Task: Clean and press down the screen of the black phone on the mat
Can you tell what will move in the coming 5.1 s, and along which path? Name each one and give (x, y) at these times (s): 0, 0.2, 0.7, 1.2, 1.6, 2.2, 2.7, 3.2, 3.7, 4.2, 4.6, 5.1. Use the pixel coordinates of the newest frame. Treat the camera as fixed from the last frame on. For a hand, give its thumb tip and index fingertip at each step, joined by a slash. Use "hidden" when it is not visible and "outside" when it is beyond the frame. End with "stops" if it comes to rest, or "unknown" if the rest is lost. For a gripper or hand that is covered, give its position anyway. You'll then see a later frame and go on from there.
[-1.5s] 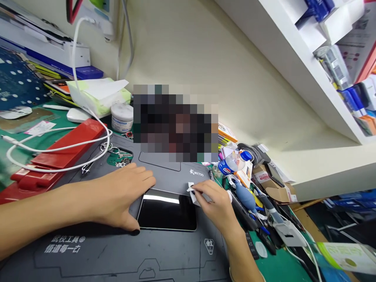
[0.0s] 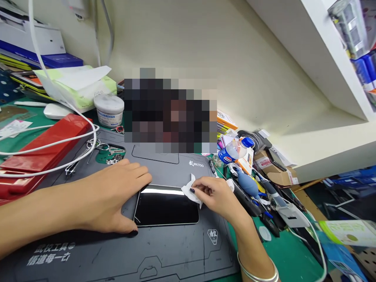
small white cleaning wipe: (192, 191) (193, 189) (192, 191) (186, 193) (183, 196) (186, 206) (183, 207) (185, 195) (190, 194) (190, 209) (196, 216) (255, 168)
left hand: (131, 220)/(139, 193) (130, 220)/(140, 193) (129, 220)/(138, 194) (129, 223)/(140, 194) (123, 219)/(143, 189) (125, 216)/(141, 190) (125, 216)/(141, 189) (123, 213)/(135, 192) (123, 216)/(136, 191) (127, 218)/(137, 190) (128, 210)/(136, 190) (126, 205)/(133, 189)
right hand: (195, 186)/(193, 192) (195, 185)/(194, 193) (197, 189)/(190, 193) (193, 192)/(186, 199) (187, 194)/(186, 202) (184, 200)/(186, 210) (187, 200)/(186, 210) (186, 194)/(186, 191) (194, 188)/(193, 195) (193, 203)/(194, 213) (197, 208)/(201, 218) (241, 169)/(242, 174)

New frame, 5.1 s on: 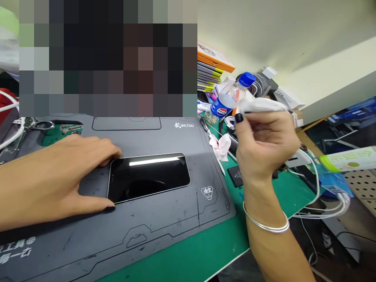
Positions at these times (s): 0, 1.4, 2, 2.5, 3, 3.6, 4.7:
small white cleaning wipe: (258, 105) (184, 174) (195, 147) (201, 148) (179, 169) (203, 132) (148, 167)
right hand: (239, 113)/(240, 120) (192, 172)/(193, 179) (204, 143)/(203, 152) (205, 139)/(202, 143) (174, 156)/(175, 167) (216, 127)/(212, 129) (167, 177)/(163, 180)

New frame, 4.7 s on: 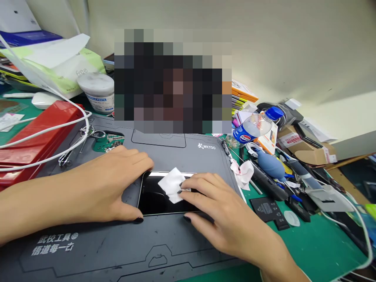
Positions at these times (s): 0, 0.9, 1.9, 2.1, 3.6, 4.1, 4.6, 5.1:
small white cleaning wipe: (173, 185) (185, 185) (182, 182) (183, 185) (174, 201) (190, 203) (191, 201) (200, 191)
right hand: (191, 200)/(186, 201) (188, 194)/(190, 198) (207, 182)/(198, 193) (210, 180)/(201, 191) (182, 204)/(176, 207) (191, 192)/(190, 197) (193, 199)/(192, 197) (209, 181)/(207, 193)

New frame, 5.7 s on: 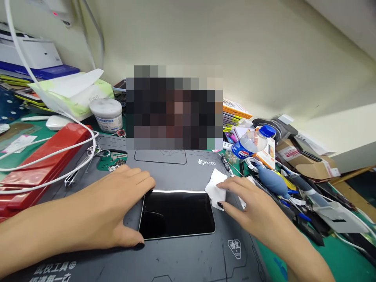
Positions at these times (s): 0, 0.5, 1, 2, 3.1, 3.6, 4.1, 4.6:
small white cleaning wipe: (216, 189) (214, 186) (201, 206) (157, 218) (157, 205) (144, 211) (169, 205) (178, 219)
left hand: (130, 231)/(143, 202) (129, 230)/(142, 201) (135, 231)/(142, 200) (133, 231)/(141, 202) (140, 243)/(146, 200) (139, 228)/(143, 201) (136, 235)/(143, 204) (131, 237)/(141, 205)
right hand: (225, 193)/(217, 191) (233, 184)/(230, 191) (217, 197)/(211, 207) outside/(147, 236) (151, 277)/(154, 217) outside/(140, 220) (159, 246)/(167, 215) (167, 245)/(184, 240)

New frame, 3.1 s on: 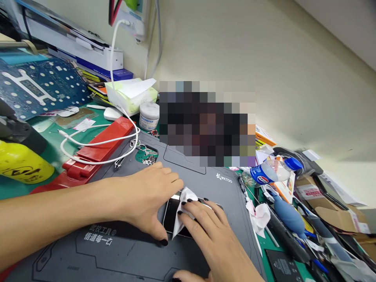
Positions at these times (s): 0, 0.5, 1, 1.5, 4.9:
small white cleaning wipe: (183, 208) (170, 209) (190, 212) (198, 228) (209, 210)
left hand: (160, 238)/(170, 200) (160, 223)/(168, 201) (155, 229)/(166, 203) (152, 229)/(165, 203) (200, 210)/(194, 217)
right hand: (168, 271)/(175, 218) (156, 275)/(163, 217) (178, 245)/(188, 219) (190, 246)/(203, 247) unknown

